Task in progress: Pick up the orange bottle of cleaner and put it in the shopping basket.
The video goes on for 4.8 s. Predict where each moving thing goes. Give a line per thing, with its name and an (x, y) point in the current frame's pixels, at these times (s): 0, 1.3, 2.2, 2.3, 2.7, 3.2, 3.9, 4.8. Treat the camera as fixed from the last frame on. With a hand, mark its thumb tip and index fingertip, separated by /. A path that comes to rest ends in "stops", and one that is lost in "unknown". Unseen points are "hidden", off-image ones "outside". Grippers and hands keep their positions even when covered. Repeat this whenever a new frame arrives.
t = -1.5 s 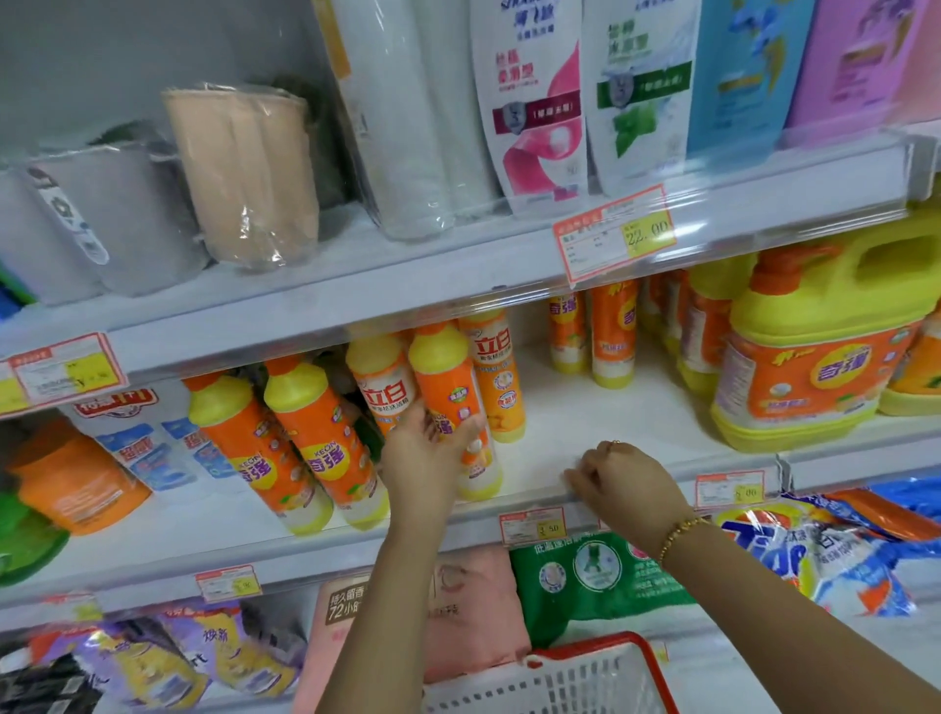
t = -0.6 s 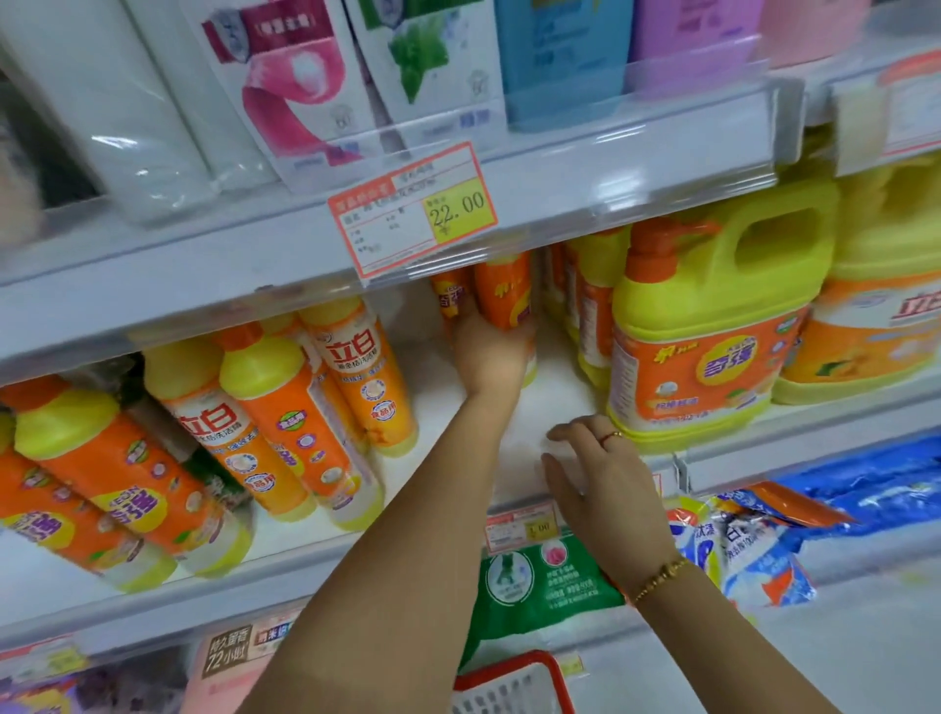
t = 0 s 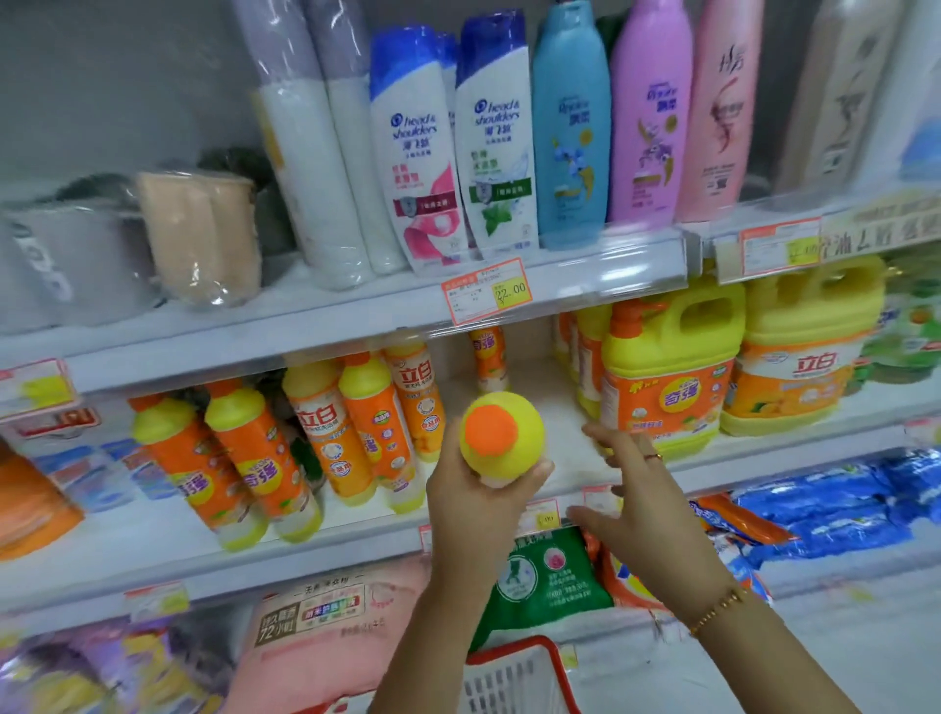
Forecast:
slim orange cleaner bottle with orange cap: (490, 358) (490, 358) (490, 358) (490, 358) (490, 358) (490, 358) (489, 359) (558, 562)
slim orange cleaner bottle with orange cap: (500, 446) (479, 503) (428, 585) (402, 584) (416, 438) (450, 417) (459, 428) (459, 428)
left hand: (555, 460)/(498, 426) (457, 491)/(468, 454) (406, 577)/(418, 545) (399, 593)/(392, 549) (443, 470)/(400, 417) (467, 414)/(441, 417) (462, 464)/(447, 473) (614, 587)/(570, 485)
right hand: (565, 508)/(575, 425) (524, 651)/(496, 583) (504, 633)/(485, 656) (485, 631)/(460, 632) (524, 504)/(518, 482) (523, 465)/(547, 487) (477, 383)/(500, 360) (538, 635)/(518, 565)

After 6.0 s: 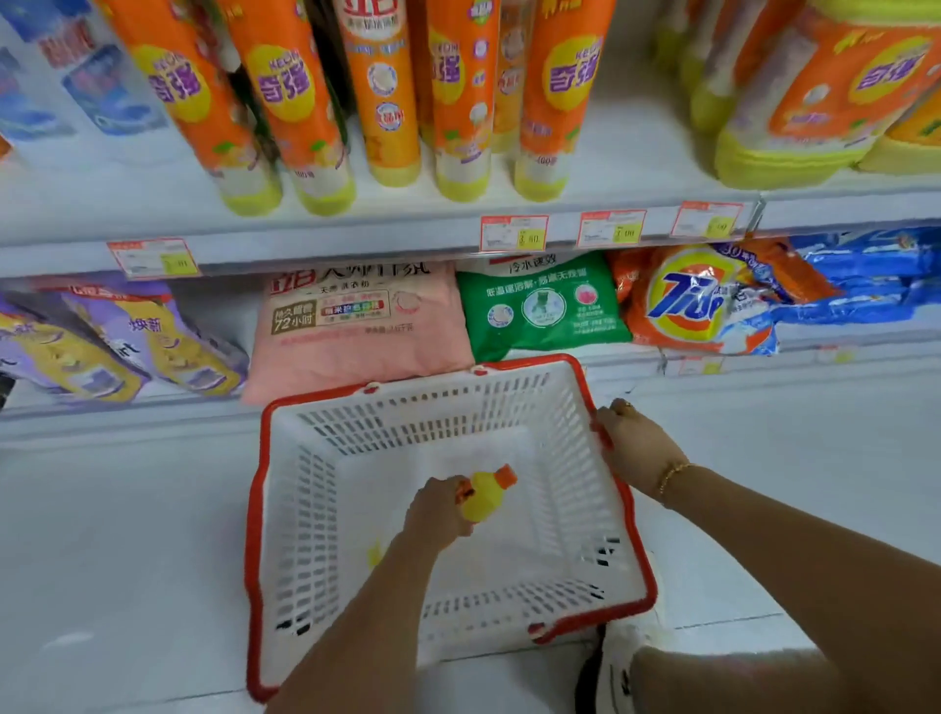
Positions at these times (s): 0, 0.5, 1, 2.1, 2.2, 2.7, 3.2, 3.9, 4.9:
slim orange cleaner bottle with orange cap: (441, 515) (439, 556) (446, 564) stops
slim orange cleaner bottle with orange cap: (563, 77) (563, 77) (563, 77) (639, 55) (662, 53) (678, 59) (662, 44) (636, 21) outside
slim orange cleaner bottle with orange cap: (291, 91) (291, 91) (291, 91) outside outside (629, 35) (604, 34) (584, 19) outside
slim orange cleaner bottle with orange cap: (191, 91) (191, 91) (191, 91) (191, 91) (191, 91) (191, 91) (191, 91) (191, 91) (179, 66)
white shopping basket with red rim: (448, 515) (440, 517) (543, 364) stops
left hand: (475, 532)/(471, 490) (472, 547)/(459, 521) (463, 278)/(460, 257) (444, 63)/(363, 12) (566, 53)/outside (652, 81)/(614, 43) (618, 108)/(591, 87) (599, 83)/(561, 68) (242, 135)/(176, 104)
right hand: (606, 439)/(596, 425) (597, 449)/(584, 441) (549, 299)/(574, 310) (609, 96)/(643, 50) (630, 94)/(665, 49) (639, 121)/(688, 73) (630, 122)/(652, 91) (611, 86)/(631, 70) (425, 155)/(477, 106)

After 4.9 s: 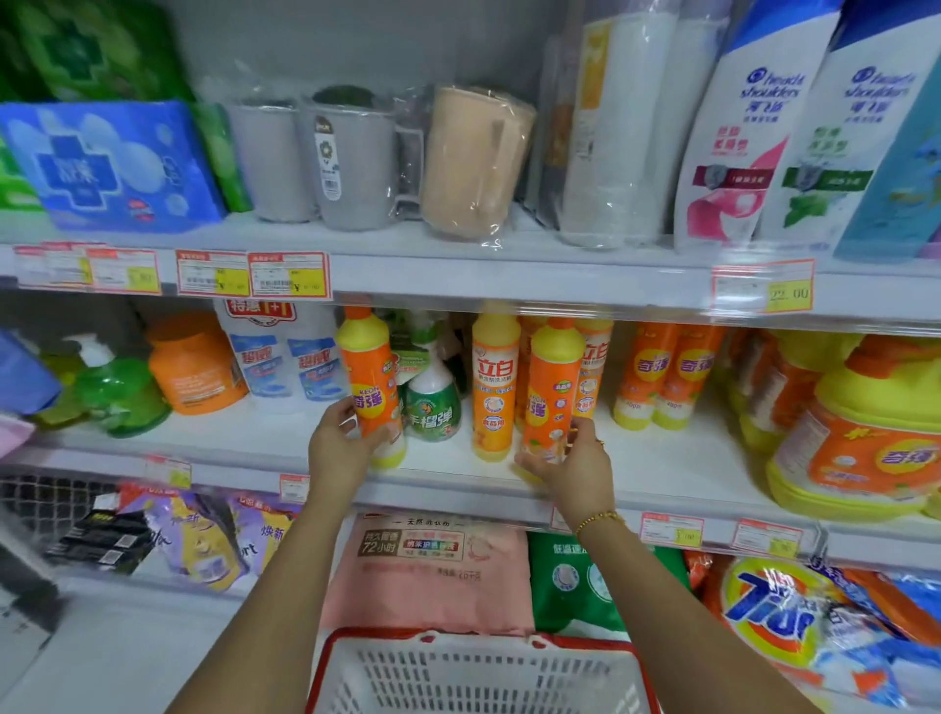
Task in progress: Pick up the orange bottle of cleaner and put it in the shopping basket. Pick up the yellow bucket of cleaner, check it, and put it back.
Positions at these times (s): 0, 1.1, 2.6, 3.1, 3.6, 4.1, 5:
slim orange cleaner bottle with orange cap: (372, 387) (667, 402) (654, 385) stops
slim orange cleaner bottle with orange cap: (550, 400) (732, 410) (710, 387) stops
white shopping basket with red rim: (482, 680) (482, 680) (482, 680) (482, 680) outside outside outside
left hand: (394, 427)/(360, 401) (676, 450)/(648, 404) (666, 429)/(644, 401) (661, 454)/(646, 463) outside/(390, 683) outside outside/(409, 703)
right hand: (514, 455)/(557, 423) (696, 468)/(714, 430) (690, 443)/(694, 411) (730, 450)/(728, 463) outside/(688, 712) outside outside

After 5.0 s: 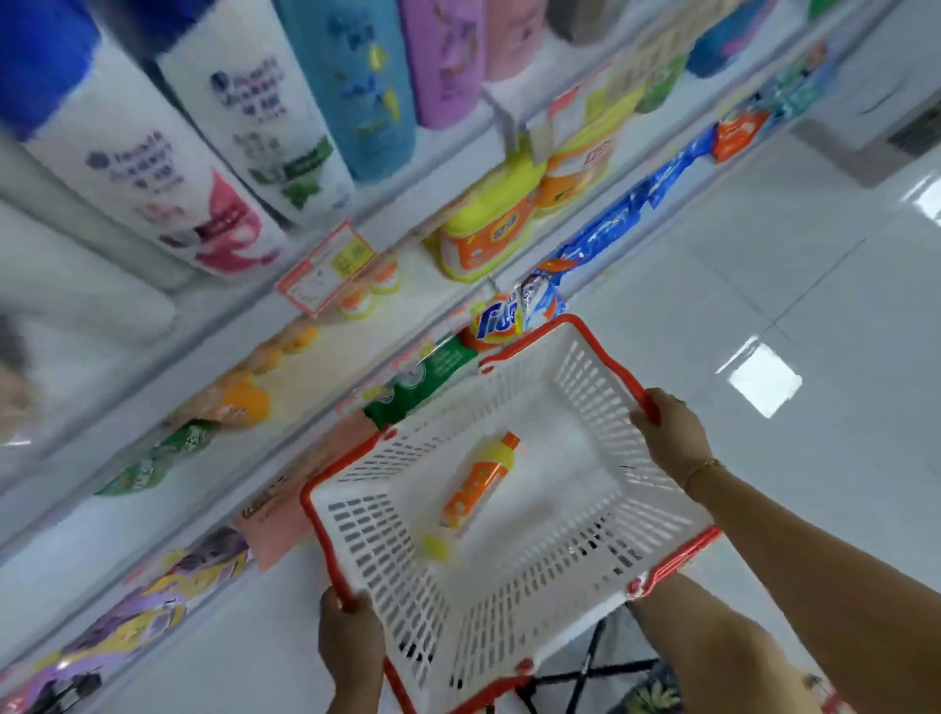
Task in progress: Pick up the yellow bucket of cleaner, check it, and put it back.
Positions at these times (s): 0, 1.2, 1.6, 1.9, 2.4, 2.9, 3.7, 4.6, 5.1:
white shopping basket with red rim: (507, 515) (876, 205) (869, 164) (873, 172) (745, 276) (698, 304) (709, 305) stops
yellow cleaner jug with orange pump: (490, 218) (490, 218) (490, 218) (490, 218) (490, 218) (490, 218) (490, 218) (593, 226) (684, 285)
left hand: (360, 591)/(348, 590) (641, 255)/(616, 261) (683, 248)/(653, 255) (726, 269)/(701, 274) (658, 352)/(640, 354) (620, 368)/(604, 370) (520, 247)/(482, 251) (609, 259)/(578, 244) (754, 315)/(647, 300)
right hand: (635, 412)/(639, 410) outside outside outside (809, 211)/(809, 210) (757, 249)/(759, 249) (593, 210)/(580, 199) (618, 261)/(627, 215) (720, 265)/(679, 214)

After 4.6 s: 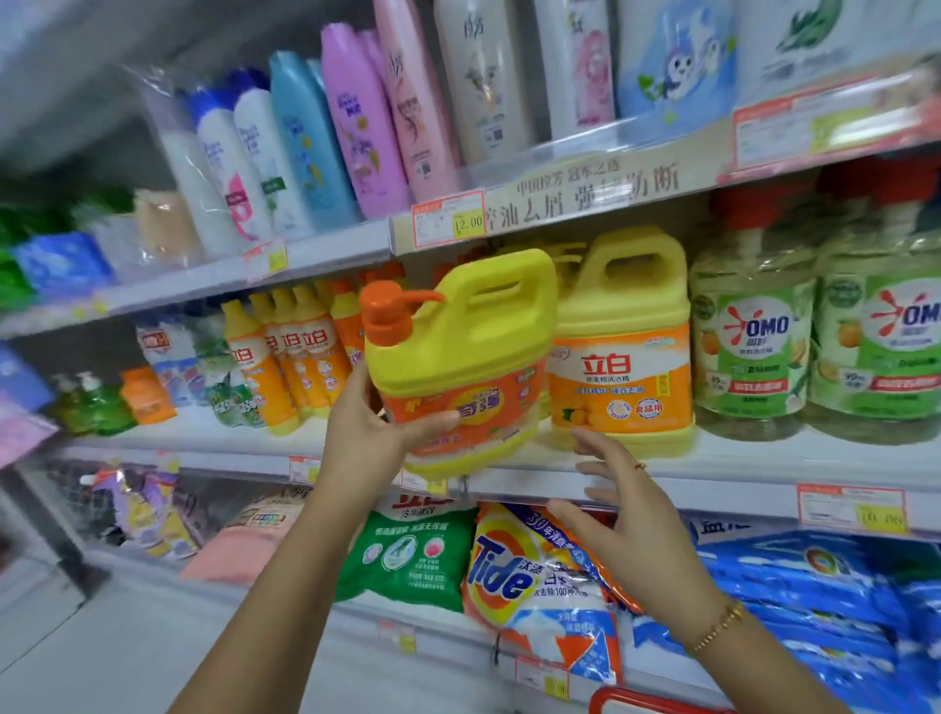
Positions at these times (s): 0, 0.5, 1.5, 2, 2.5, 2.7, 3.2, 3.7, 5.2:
yellow cleaner jug with orange pump: (463, 365) (433, 443) (452, 409) (415, 441) (413, 430) (415, 454) (396, 568) outside hidden
yellow cleaner jug with orange pump: (497, 312) (497, 312) (497, 312) (497, 312) (497, 312) (497, 312) (497, 312) (497, 312) (474, 352)
left hand: (462, 420)/(416, 356) (426, 570)/(403, 454) (359, 455)/(413, 410) (370, 467)/(408, 405) (310, 416)/(372, 387) (319, 455)/(368, 433) (374, 676)/(352, 554) outside (477, 372)/(450, 330)
right hand: (545, 500)/(570, 427) (565, 523)/(565, 406) (498, 632)/(531, 423) (527, 472)/(535, 369) (528, 524)/(520, 374) (516, 544)/(495, 413) (473, 649)/(471, 506) outside (646, 480)/(630, 464)

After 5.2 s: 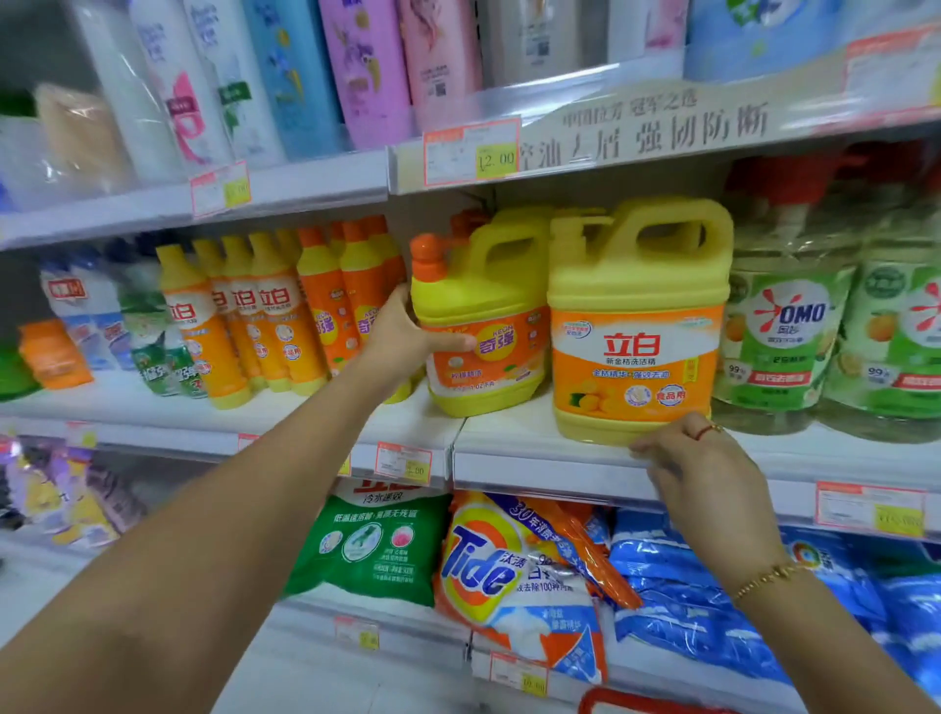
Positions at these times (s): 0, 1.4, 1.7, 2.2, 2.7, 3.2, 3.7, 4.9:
yellow cleaner jug with orange pump: (482, 321) hidden (574, 488) (475, 517) (623, 448) (486, 625) (413, 626) outside
left hand: (474, 346)/(442, 297) (412, 363)/(431, 335) (341, 407)/(354, 354) (396, 468)/(371, 410) (417, 446)/(395, 350) (303, 451)/(349, 443) (370, 599)/(351, 528) outside
right hand: (656, 473)/(639, 455) (571, 486)/(621, 402) (508, 562)/(534, 466) (471, 627)/(535, 371) (537, 690)/(537, 469) (562, 521)/(525, 555) (468, 613)/(465, 626) outside/(387, 707)

